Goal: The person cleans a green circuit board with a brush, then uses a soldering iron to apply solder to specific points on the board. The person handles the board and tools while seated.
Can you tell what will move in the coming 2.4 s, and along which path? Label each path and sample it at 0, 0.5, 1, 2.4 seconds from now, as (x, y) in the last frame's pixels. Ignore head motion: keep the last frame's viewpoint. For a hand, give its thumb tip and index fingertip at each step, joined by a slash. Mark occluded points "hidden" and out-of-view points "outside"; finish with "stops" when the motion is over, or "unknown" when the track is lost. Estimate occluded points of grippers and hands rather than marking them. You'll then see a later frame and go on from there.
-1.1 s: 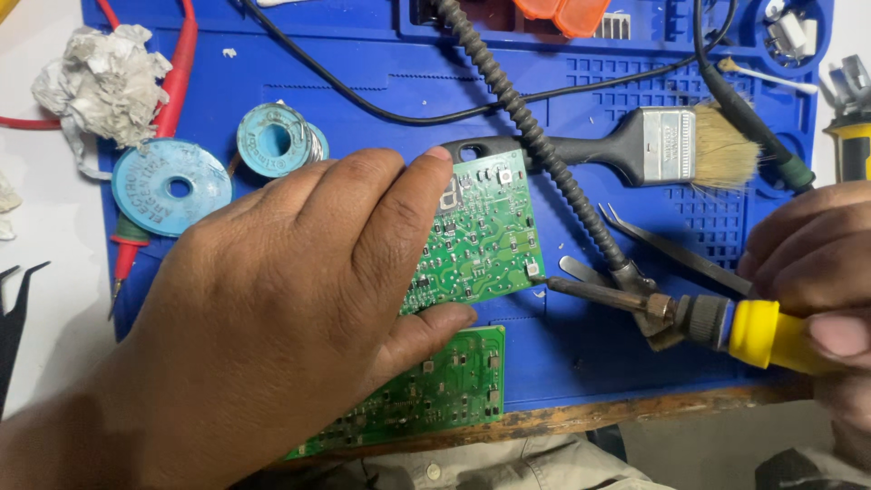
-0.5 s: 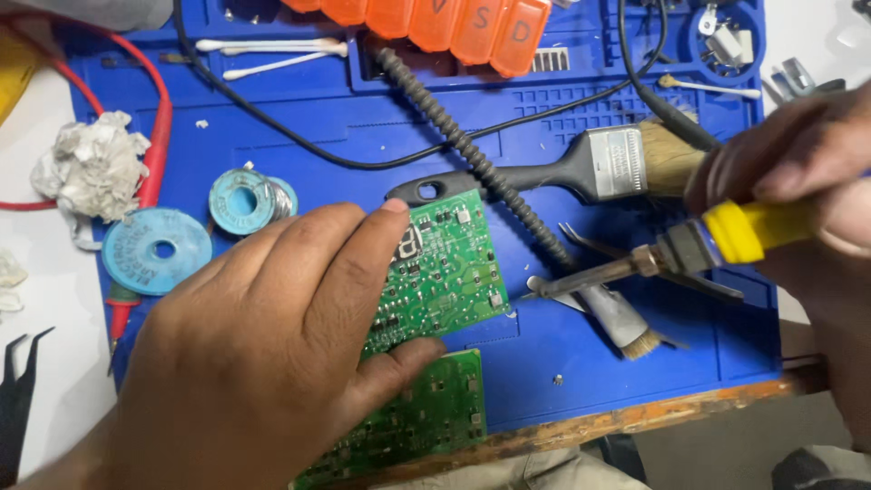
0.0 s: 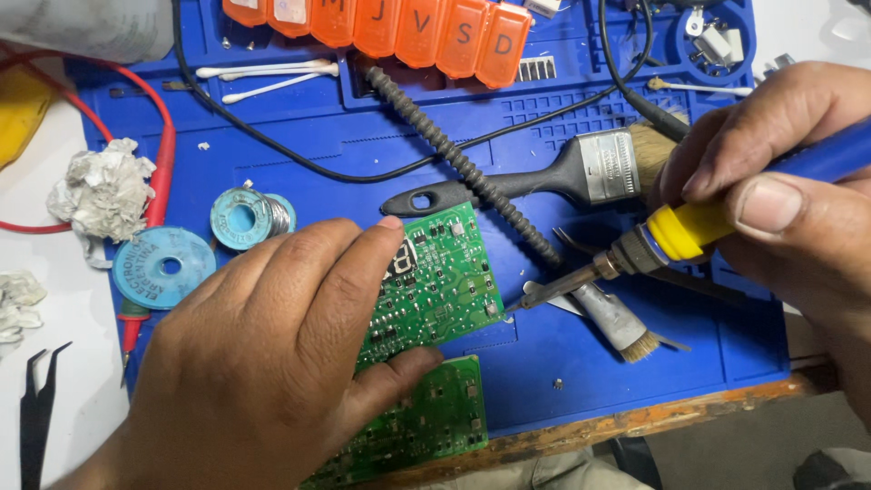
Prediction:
blue and yellow soldering iron: (674, 233) (656, 214) (653, 211) (712, 194)
right hand: (745, 198)/(717, 175) (708, 169)/(685, 167) (698, 161)/(679, 160) (723, 213)/(731, 147)

